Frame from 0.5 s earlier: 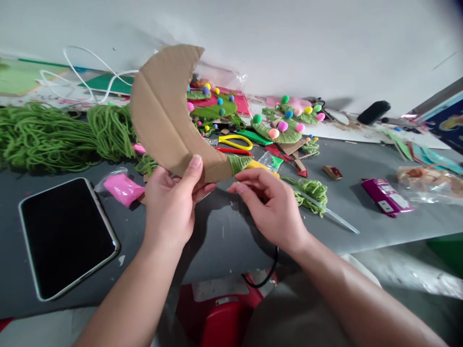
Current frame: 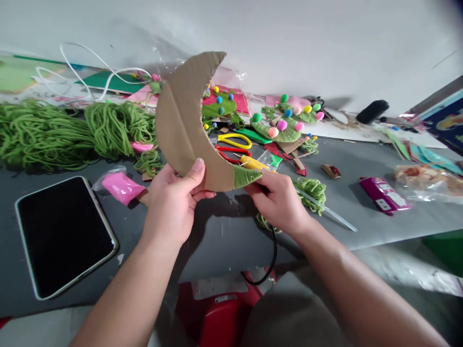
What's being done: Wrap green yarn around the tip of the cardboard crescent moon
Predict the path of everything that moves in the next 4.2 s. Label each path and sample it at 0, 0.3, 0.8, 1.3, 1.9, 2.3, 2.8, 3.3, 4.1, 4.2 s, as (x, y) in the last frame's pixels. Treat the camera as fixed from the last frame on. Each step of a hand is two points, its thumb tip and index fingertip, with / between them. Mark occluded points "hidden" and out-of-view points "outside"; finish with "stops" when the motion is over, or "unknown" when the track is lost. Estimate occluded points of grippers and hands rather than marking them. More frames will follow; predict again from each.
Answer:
cardboard crescent moon: (181, 125) (204, 138) (216, 140) (216, 143) (172, 126) (193, 133) (206, 142) (170, 120) (216, 145) (220, 147)
green yarn strand: (245, 177) (249, 194) (253, 199) (245, 190) (240, 168) (249, 185) (243, 188) (238, 169) (252, 200) (250, 200)
left hand: (213, 161)/(201, 162) (224, 172)/(212, 170) (229, 175)/(219, 173) (232, 175)/(220, 175) (211, 158)/(200, 159) (222, 168)/(209, 167) (228, 173)/(215, 171) (210, 159)/(196, 158) (231, 174)/(221, 171) (232, 176)/(222, 171)
right hand: (249, 185)/(238, 187) (254, 166)/(245, 166) (251, 183)/(251, 190) (243, 176)/(254, 190) (237, 189)/(235, 202) (252, 180)/(242, 184) (250, 177)/(249, 188) (235, 189)/(229, 196) (247, 187)/(238, 193) (247, 183)/(239, 190)

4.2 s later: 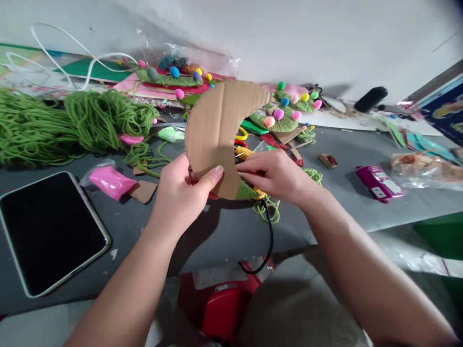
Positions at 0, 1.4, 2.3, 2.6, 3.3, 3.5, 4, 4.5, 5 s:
cardboard crescent moon: (212, 136) (167, 114) (184, 118) (175, 114) (168, 115) (177, 118) (218, 136) (192, 116) (159, 113)
green yarn strand: (246, 191) (235, 168) (246, 175) (239, 171) (235, 167) (241, 171) (242, 189) (231, 171) (233, 159)
left hand: (225, 166)/(216, 162) (201, 150)/(189, 152) (212, 154)/(202, 159) (203, 152)/(193, 154) (203, 151)/(191, 153) (207, 152)/(197, 157) (229, 173)/(216, 167) (220, 159)/(203, 161) (204, 149)/(191, 146)
right hand: (242, 174)/(234, 181) (240, 178)/(238, 192) (232, 188)/(226, 194) (243, 184)/(231, 195) (235, 186)/(230, 197) (234, 186)/(228, 196) (242, 173)/(248, 188) (236, 173)/(232, 182) (229, 181)/(223, 185)

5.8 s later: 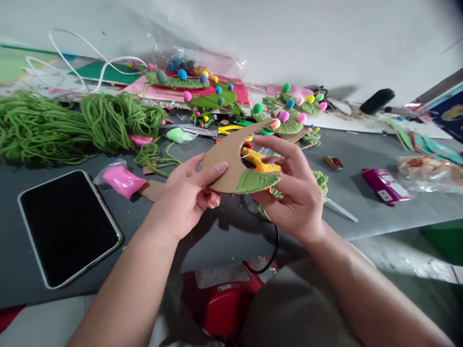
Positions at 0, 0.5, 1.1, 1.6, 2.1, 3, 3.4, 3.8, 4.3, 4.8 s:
cardboard crescent moon: (224, 161) (261, 125) (230, 208) (223, 218) (230, 252) (204, 254) (221, 253) (234, 252) (231, 248) (230, 238)
green yarn strand: (255, 181) hidden (225, 153) (229, 158) (234, 156) (232, 164) (241, 168) (236, 174) (232, 175) (236, 173)
left hand: (234, 166)/(227, 161) (194, 142)/(211, 171) (218, 162)/(217, 163) (218, 161)/(216, 162) (221, 159)/(218, 160) (240, 181)/(237, 192) (245, 185)/(245, 186) (245, 195)/(240, 192) (236, 189)/(229, 196) (236, 186)/(231, 197)
right hand: (251, 185)/(248, 192) (318, 95)/(305, 121) (227, 175)/(228, 178) (234, 181)/(233, 185) (235, 179)/(233, 183) (237, 183)/(235, 185) (248, 186)/(247, 186) (247, 187)/(246, 190) (243, 188)/(242, 191) (245, 186)/(243, 187)

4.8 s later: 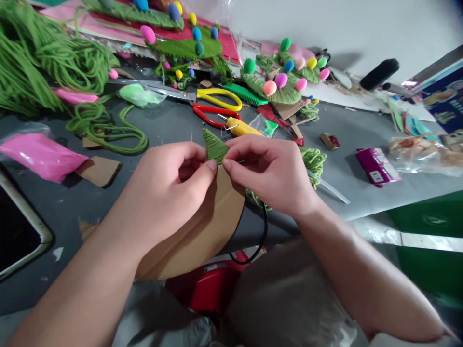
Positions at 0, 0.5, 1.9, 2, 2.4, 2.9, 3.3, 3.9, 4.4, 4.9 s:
cardboard crescent moon: (206, 231) (205, 229) (198, 226) (194, 222) (189, 221) (190, 220) (193, 218) stops
yellow hot glue gun: (245, 129) (245, 129) (279, 116) (279, 118) (272, 137) (267, 140) (270, 139) (270, 138) (271, 136) (290, 122)
green yarn strand: (215, 147) (217, 146) (206, 142) (198, 136) (189, 131) (190, 130) (194, 133) stops
left hand: (216, 165)/(209, 179) (220, 166)/(213, 177) (207, 159)/(199, 173) (202, 154)/(192, 169) (195, 150)/(186, 168) (195, 150)/(183, 169) (198, 152)/(194, 163) (200, 154)/(196, 158) (202, 155)/(193, 166) (202, 154)/(193, 165)
right hand: (226, 164)/(225, 166) (231, 163)/(229, 166) (283, 124)/(280, 145) (285, 125)/(280, 141) (279, 146)/(275, 159) (269, 147)/(265, 163) (269, 149)/(273, 159) (267, 150)/(276, 160) (264, 154)/(285, 158) (277, 146)/(301, 145)

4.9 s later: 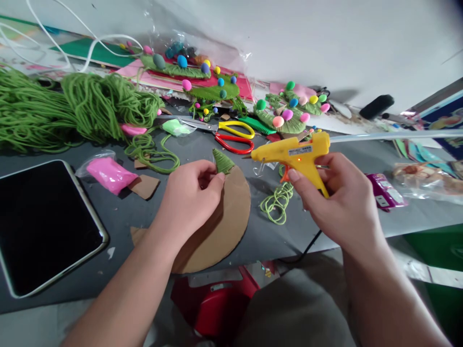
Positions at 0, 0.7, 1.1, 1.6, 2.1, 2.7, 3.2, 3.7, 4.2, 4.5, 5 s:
yellow hot glue gun: (298, 156) (272, 156) stops
right hand: (288, 174)/(307, 173) (272, 161)/(281, 174) (272, 161)/(281, 177) (272, 162)/(285, 177) (243, 179)/(240, 178) (241, 175)/(252, 182) (239, 193)/(229, 182) (240, 193)/(237, 182) (238, 192)/(231, 179) stops

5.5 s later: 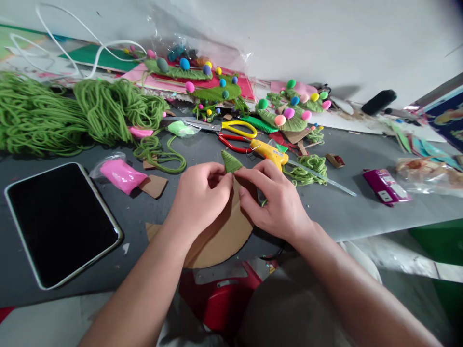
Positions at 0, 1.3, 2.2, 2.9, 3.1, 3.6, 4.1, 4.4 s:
cardboard crescent moon: (223, 231) (223, 232) (225, 227) (229, 237) (229, 237) (229, 237) (216, 227) (210, 232)
green yarn strand: (231, 162) (232, 162) (224, 167) (226, 169) (227, 170) (228, 171) (222, 168) (224, 167)
left hand: (234, 177)/(233, 186) (236, 176)/(232, 185) (222, 172)/(218, 159) (249, 174)/(247, 184) (246, 178)/(244, 188) (225, 166)/(228, 171) (212, 174)/(211, 161) (220, 184)/(220, 169)
right hand: (244, 188)/(235, 177) (247, 187)/(236, 176) (289, 165)/(280, 174) (263, 181)/(254, 176) (262, 180)/(252, 180) (277, 166)/(269, 175) (228, 193)/(242, 176) (233, 189)/(240, 180)

